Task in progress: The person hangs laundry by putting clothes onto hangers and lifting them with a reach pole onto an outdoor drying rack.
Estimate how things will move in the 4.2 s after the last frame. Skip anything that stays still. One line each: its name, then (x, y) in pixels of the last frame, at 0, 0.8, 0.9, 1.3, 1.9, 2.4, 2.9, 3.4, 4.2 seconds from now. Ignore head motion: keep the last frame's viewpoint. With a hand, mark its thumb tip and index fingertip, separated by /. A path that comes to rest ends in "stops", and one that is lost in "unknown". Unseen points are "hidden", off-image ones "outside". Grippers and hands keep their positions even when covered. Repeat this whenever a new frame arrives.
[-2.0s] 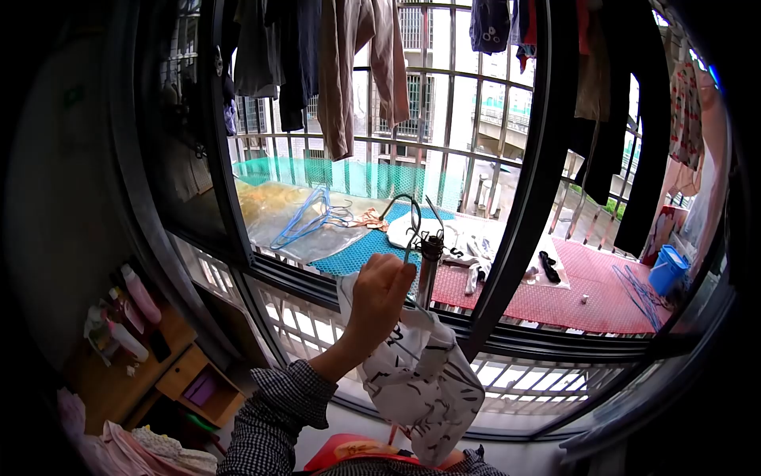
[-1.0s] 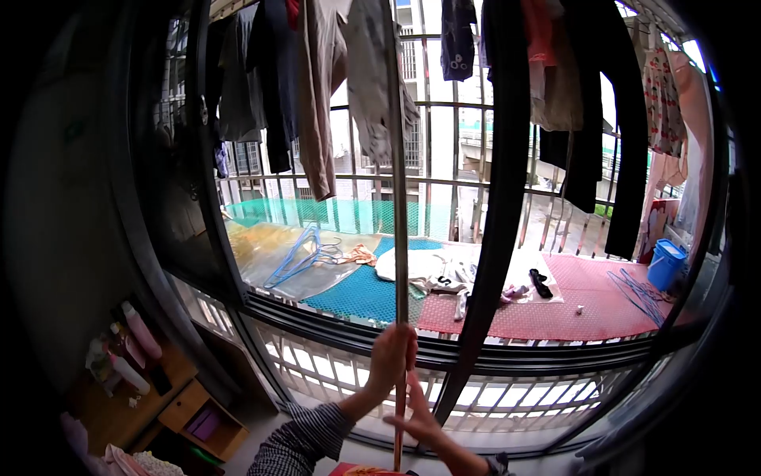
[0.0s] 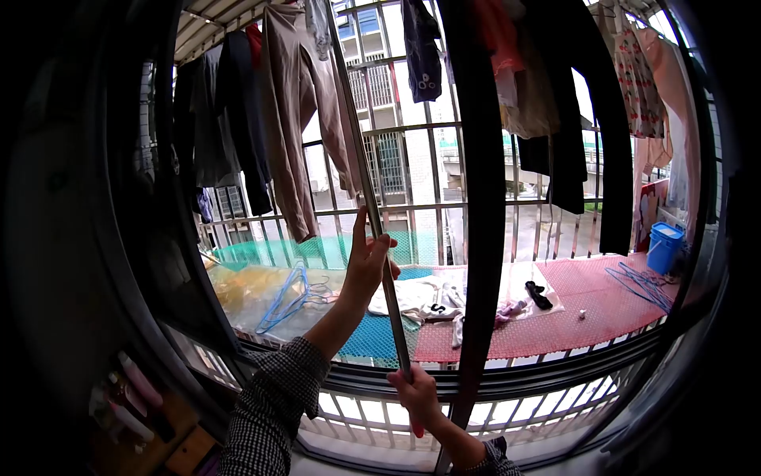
metal reach pole: (366, 184) (348, 179) (349, 179) (375, 209) (302, 201) (297, 202) (285, 204) (309, 196) (303, 194)
white garment with black pattern: (317, 26) (282, 34) (290, 39) (277, 57) stops
beige trousers: (297, 107) (297, 107) (297, 107) (297, 107) (297, 107) (286, 140) (299, 140) (292, 133) (284, 141)
left hand: (384, 234)/(364, 207) (360, 197)/(345, 176) (361, 205)/(346, 185) (385, 289)/(393, 291) (308, 252)/(327, 259) (299, 214)/(317, 227) (286, 214)/(301, 227) (312, 209)/(326, 224) (310, 223)/(324, 236)
right hand: (390, 375)/(398, 381) (365, 323)/(372, 332) (368, 329)/(376, 339) (397, 414)/(405, 420) (367, 404)/(369, 404) (336, 369)/(340, 369) (327, 366)/(332, 366) (341, 367)/(346, 361) (344, 374)/(347, 372)

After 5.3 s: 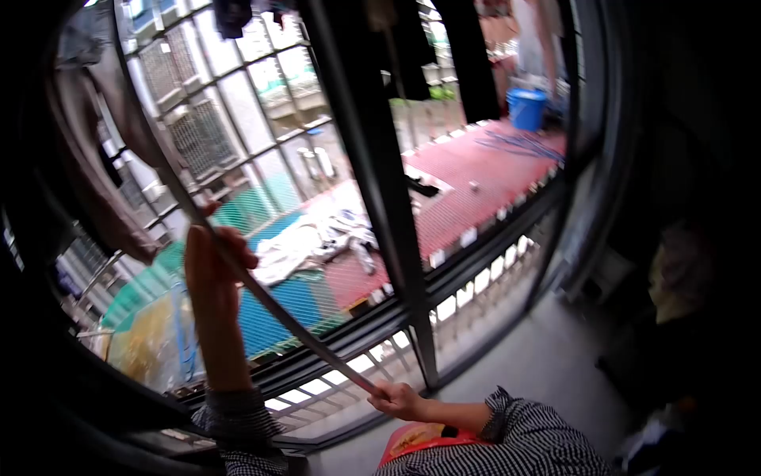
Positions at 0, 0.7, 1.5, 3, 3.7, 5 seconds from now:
metal reach pole: (220, 244) (365, 344) (384, 350) hidden hidden (462, 364)
pink floral garment: hidden (687, 260) (687, 260) (670, 262) (606, 303) (537, 443)
left hand: (195, 227)/(218, 207) (434, 312)/(427, 313) (422, 342)/(405, 339) (687, 228)/(675, 214) (654, 248)/(638, 240) (562, 460)/(562, 459)
right hand: (372, 400)/(378, 397) (444, 396)/(443, 392) (556, 407)/(557, 404) (694, 254)/(694, 245) (650, 268)/(646, 255) (595, 389)/(590, 384)

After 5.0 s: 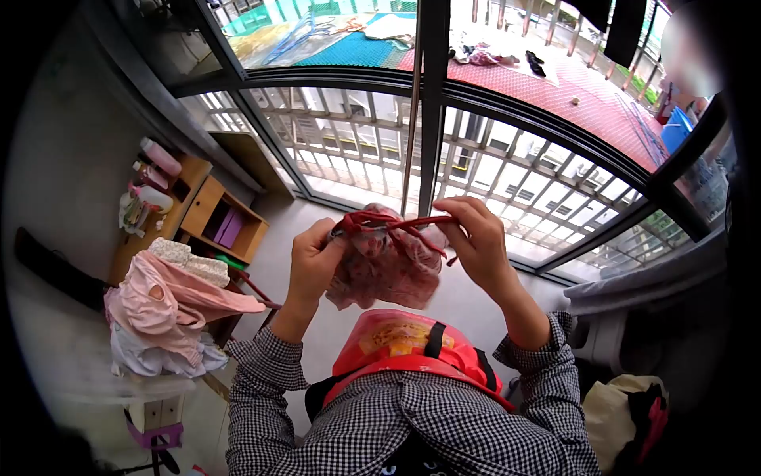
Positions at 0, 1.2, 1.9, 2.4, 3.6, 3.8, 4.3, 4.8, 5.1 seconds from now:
pink floral garment: (383, 259) (330, 249) (297, 255) (310, 259) (278, 146) (277, 133) (253, 132) (260, 114) (261, 104)
left hand: (347, 236)/(351, 239) (306, 255)/(294, 236) (217, 225)/(222, 223) (282, 262)/(273, 233) (231, 150)/(231, 147) (238, 119)/(238, 116) (230, 107)/(233, 103) (236, 91)/(243, 87) (240, 80)/(247, 75)
right hand: (440, 227)/(440, 208) (327, 214)/(303, 202) (336, 230)/(336, 233) (272, 202)/(276, 215) (262, 85)/(264, 87) (282, 46)/(285, 47) (300, 31)/(301, 31) (298, 18)/(299, 18) (294, 28)/(300, 22)

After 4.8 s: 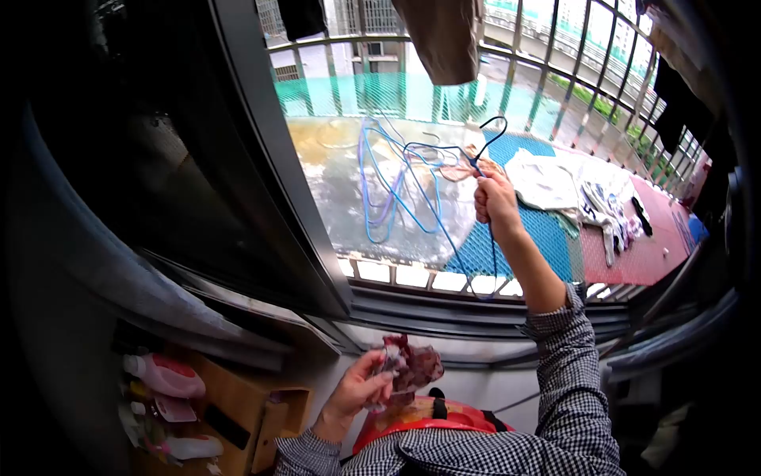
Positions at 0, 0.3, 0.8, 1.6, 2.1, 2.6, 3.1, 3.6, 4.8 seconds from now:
pink floral garment: (404, 369) (425, 371) (528, 398) (594, 407) (596, 391) (568, 403) (575, 405) (586, 405) (564, 415)
dark blue hanger: (464, 202) (542, 268) (591, 396) (633, 392) (659, 347) (646, 349) (587, 368) (587, 389) (559, 408)
left hand: (389, 374)/(396, 358) (406, 360)/(412, 341) (531, 394)/(532, 367) (587, 389)/(601, 372) (631, 376)/(634, 361) (616, 393)/(620, 382) (531, 406)/(531, 395) (517, 415)/(523, 405) (521, 425)/(521, 417)
right hand: (480, 182)/(474, 178) (577, 282)/(574, 258) (593, 397)/(590, 389) (639, 390)/(643, 386) (573, 407)/(583, 394) (554, 393)/(546, 370) (625, 363)/(625, 360) (659, 348)/(637, 361) (616, 360)/(621, 353)

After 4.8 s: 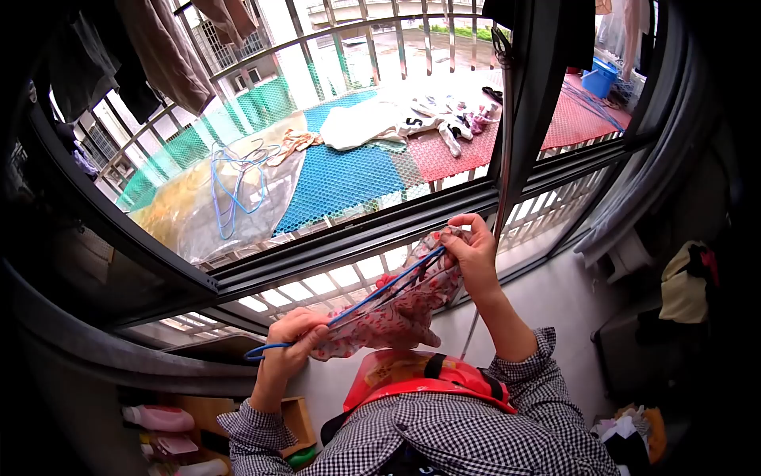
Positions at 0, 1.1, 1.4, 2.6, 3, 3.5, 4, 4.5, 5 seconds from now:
metal reach pole: (503, 208) (503, 208) (503, 208) (486, 211) (484, 227) (537, 39) (577, 291) outside outside
pink floral garment: (392, 312) (331, 319) (333, 314) (603, 363) (642, 353) (520, 185) outside hidden hidden
dark blue hanger: (363, 303) (350, 272) (359, 264) (444, 240) (499, 213) (459, 29) hidden hidden hidden
left hand: (329, 330)/(331, 323) (296, 286)/(297, 284) (302, 277)/(300, 270) (416, 178)/(412, 208) (461, 141)/(458, 175) (473, 317)/(456, 281) (492, 191)/(484, 172) outside outside
right hand: (444, 234)/(451, 224) (454, 265)/(464, 258) (439, 261)/(455, 255) (469, 269)/(469, 271) (469, 297)/(468, 301) (489, 230)/(482, 234) (461, 309)/(476, 264) (450, 304)/(456, 298) (417, 180)/(414, 185)

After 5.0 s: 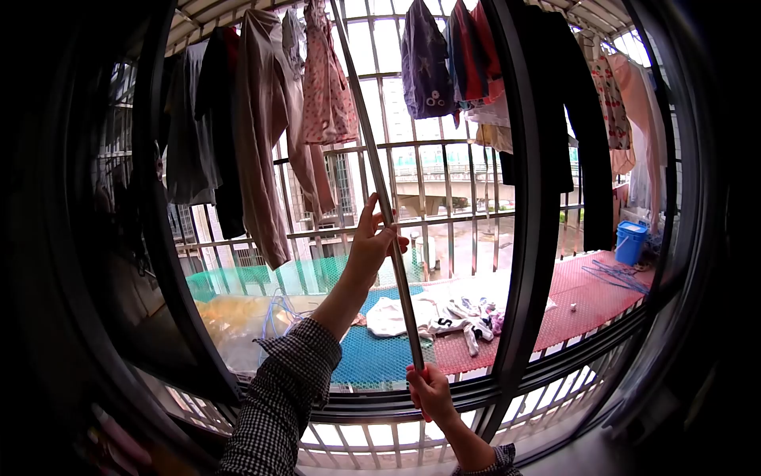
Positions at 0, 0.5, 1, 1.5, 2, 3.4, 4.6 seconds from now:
metal reach pole: (380, 190) (395, 249) (473, 370) (504, 385) (496, 408) hidden hidden
pink floral garment: (326, 83) (347, 186) (347, 186) (347, 186) hidden hidden hidden
left hand: (393, 228)/(376, 198) (404, 269)/(408, 259) (479, 376)/(473, 369) (488, 417)/(493, 406) outside unknown
right hand: (410, 373)/(410, 376) (423, 439)/(430, 441) (454, 445)/(459, 447) (467, 426)/(473, 428) (468, 432)/(475, 436) unknown

